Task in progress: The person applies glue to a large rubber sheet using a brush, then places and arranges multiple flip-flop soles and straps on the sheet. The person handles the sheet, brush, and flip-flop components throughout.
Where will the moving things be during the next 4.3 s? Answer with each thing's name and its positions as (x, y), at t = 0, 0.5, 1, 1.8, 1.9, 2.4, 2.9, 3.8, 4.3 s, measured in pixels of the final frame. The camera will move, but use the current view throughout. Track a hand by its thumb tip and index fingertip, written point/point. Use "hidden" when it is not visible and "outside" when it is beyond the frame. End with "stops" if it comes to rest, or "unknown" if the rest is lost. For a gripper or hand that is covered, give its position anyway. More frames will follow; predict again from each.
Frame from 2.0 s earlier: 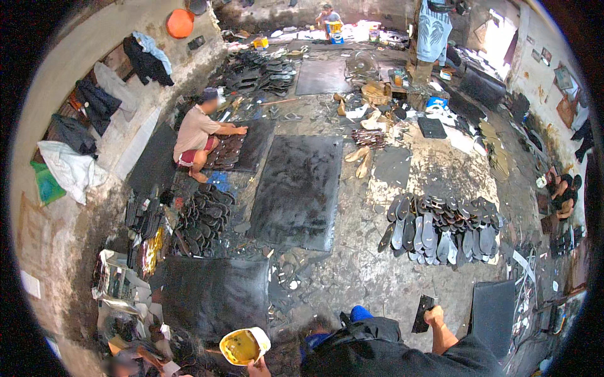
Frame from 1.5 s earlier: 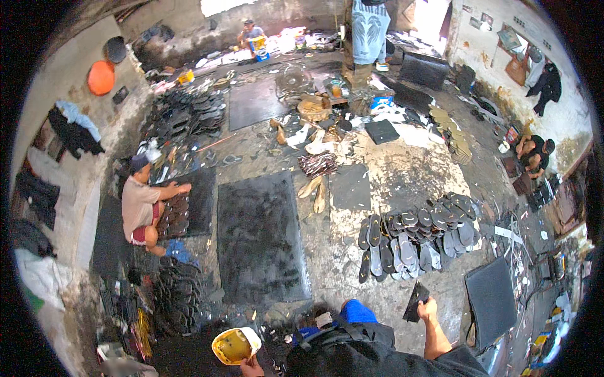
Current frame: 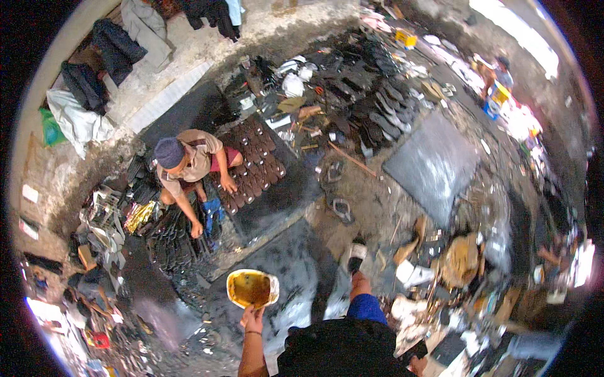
yellow glue tub: (252, 288) (280, 222) (286, 155) (288, 122) (289, 115) (303, 104) hidden hidden hidden
flat black glue spreader: (413, 354) (422, 128) (332, 92) (315, 84) (322, 76) (311, 60) (322, 90) hidden hidden
tan glue-stained cover piece: (293, 105) (293, 105) (293, 105) (301, 83) (306, 74) (293, 60) (303, 103) hidden hidden
left hand: (249, 306)/(252, 302) (284, 237)/(284, 238) (290, 161)/(288, 164) (285, 122)/(287, 125) (286, 115)/(287, 120) (301, 106)/(300, 109) (296, 112)/(300, 118) (345, 140)/(344, 147) (406, 129)/(401, 128)
right hand: (413, 355)/(418, 352) (427, 129)/(426, 125) (335, 85)/(338, 91) (317, 81)/(319, 82) (322, 73)/(326, 74) (314, 57)/(312, 55) (325, 87)/(324, 85) (319, 119)/(324, 119) (295, 121)/(297, 118)

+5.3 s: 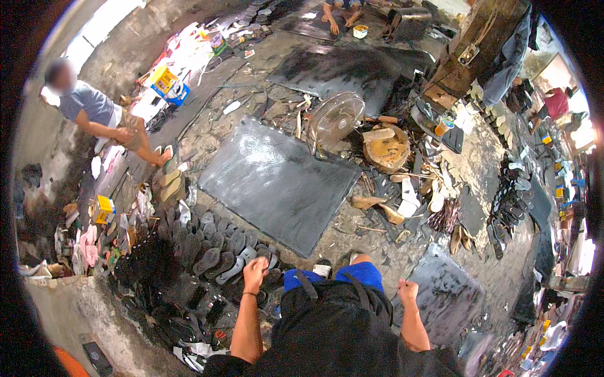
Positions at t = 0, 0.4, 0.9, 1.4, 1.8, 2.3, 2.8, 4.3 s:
long thin stick: hidden (307, 290) (307, 273) (303, 287) hidden hidden hidden hidden
left hand: (261, 259)/(265, 260) (297, 292)/(300, 293) (302, 283)/(304, 283) (302, 281)/(303, 283) (303, 263)/(298, 261) (292, 250)/(290, 254) (297, 257)/(293, 252) (280, 239)/(270, 232)
right hand: (400, 279)/(399, 286) (416, 221)/(417, 225) (379, 212)/(385, 217) (362, 212)/(361, 212) (343, 216)/(345, 215) (345, 203)/(347, 206) (324, 223)/(319, 213) (294, 219)/(293, 214)

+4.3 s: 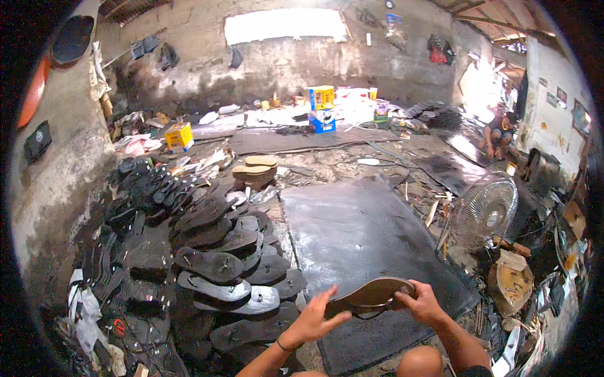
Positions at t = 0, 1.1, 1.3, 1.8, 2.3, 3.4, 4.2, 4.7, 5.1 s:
tan flip-flop: (370, 296) (361, 349) stops
tan flip-flop: hidden hidden hidden hidden (196, 264) (418, 275) (416, 298) stops
left hand: (347, 312)/(337, 289) (336, 360)/(325, 357) (338, 363)/(328, 359) (257, 266)/(244, 254) (224, 260)/(211, 248) (274, 341)/(263, 329) outside outside outside
right hand: (394, 294)/(395, 289) (385, 339)/(388, 333) (388, 340)/(395, 331) (403, 329)/(410, 320) (337, 304)/(339, 292) (424, 282)/(423, 274) (371, 285)/(364, 277) outside outside

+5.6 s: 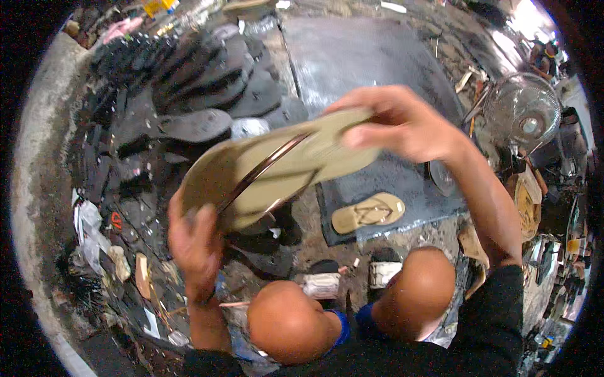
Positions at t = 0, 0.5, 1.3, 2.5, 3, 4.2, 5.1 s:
tan flip-flop: (278, 170) (364, 188) stops
tan flip-flop: (440, 176) (440, 176) (382, 142) (357, 158) stops
black flip-flop: (242, 179) (242, 179) (242, 179) (246, 178) (347, 133) stops
left hand: (212, 222)/(201, 195) (334, 196)/(325, 190) (329, 143)/(322, 135) (208, 210)/(200, 177) (314, 214)/(300, 179) (323, 146)/(304, 141) (322, 146)/(304, 140)
right hand: (349, 148)/(333, 134) (387, 180)/(394, 174) (420, 153)/(414, 145) (353, 163)/(356, 150) (341, 216)/(330, 191) (377, 131)/(389, 127) (375, 132)/(374, 124)

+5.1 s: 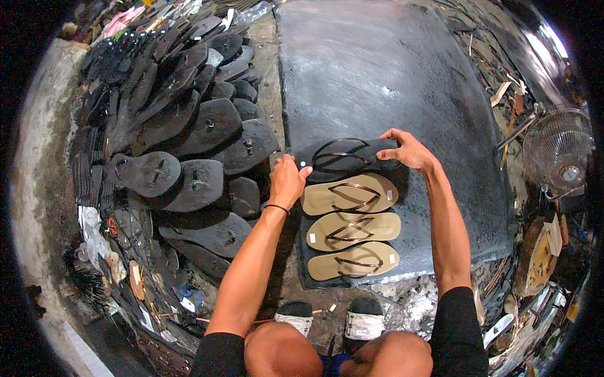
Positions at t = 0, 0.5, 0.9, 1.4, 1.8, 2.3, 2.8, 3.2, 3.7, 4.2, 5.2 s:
black flip-flop: (144, 173) (144, 173) (144, 173) (150, 165) (141, 129) (240, 118) (343, 123) (342, 126) stops
left hand: (310, 169)/(291, 159) (310, 169)/(291, 159) (306, 175)/(302, 161) (136, 182)/(138, 147) (133, 164)/(116, 133) (152, 186)/(156, 152) (313, 128)/(296, 119) (309, 130)/(292, 127) (319, 147)/(307, 120) (152, 200)/(130, 181) (165, 242)/(144, 210)
right hand: (379, 156)/(381, 143) (378, 155)/(388, 141) (392, 158)/(395, 137) (391, 201)/(396, 177) (338, 204)/(348, 171) (310, 192)/(333, 107) (380, 117)/(387, 113) (375, 122)/(382, 120) (398, 134)/(412, 127) (340, 166)/(342, 155) (465, 183)/(482, 170)

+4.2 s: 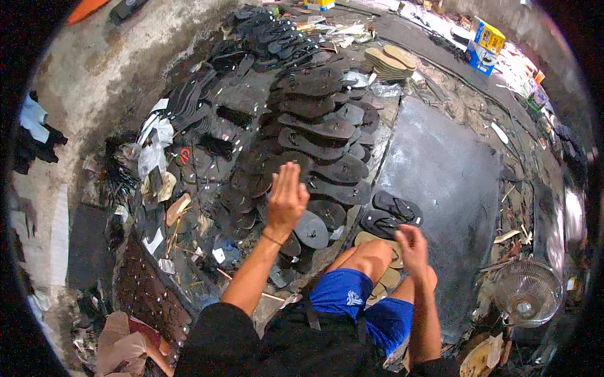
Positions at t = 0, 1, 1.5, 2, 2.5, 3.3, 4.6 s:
black flip-flop: hidden (321, 195) (412, 186) (404, 197) (406, 194) (402, 189) (402, 189)
black flip-flop: hidden (452, 267) (461, 249) (461, 249) (461, 249) (414, 172) (411, 174)
left hand: (305, 189)/(298, 168) (312, 217)/(313, 196) (386, 178)/(377, 171) (379, 188)/(373, 180) (378, 184)/(384, 182) (398, 160)/(385, 153) (319, 81)/(309, 74)
right hand: (398, 232)/(400, 227) (448, 277)/(462, 275) (432, 196)/(436, 194) (422, 206)/(430, 208) (421, 269)/(444, 265) (435, 185)/(442, 186) (416, 206)/(421, 201)

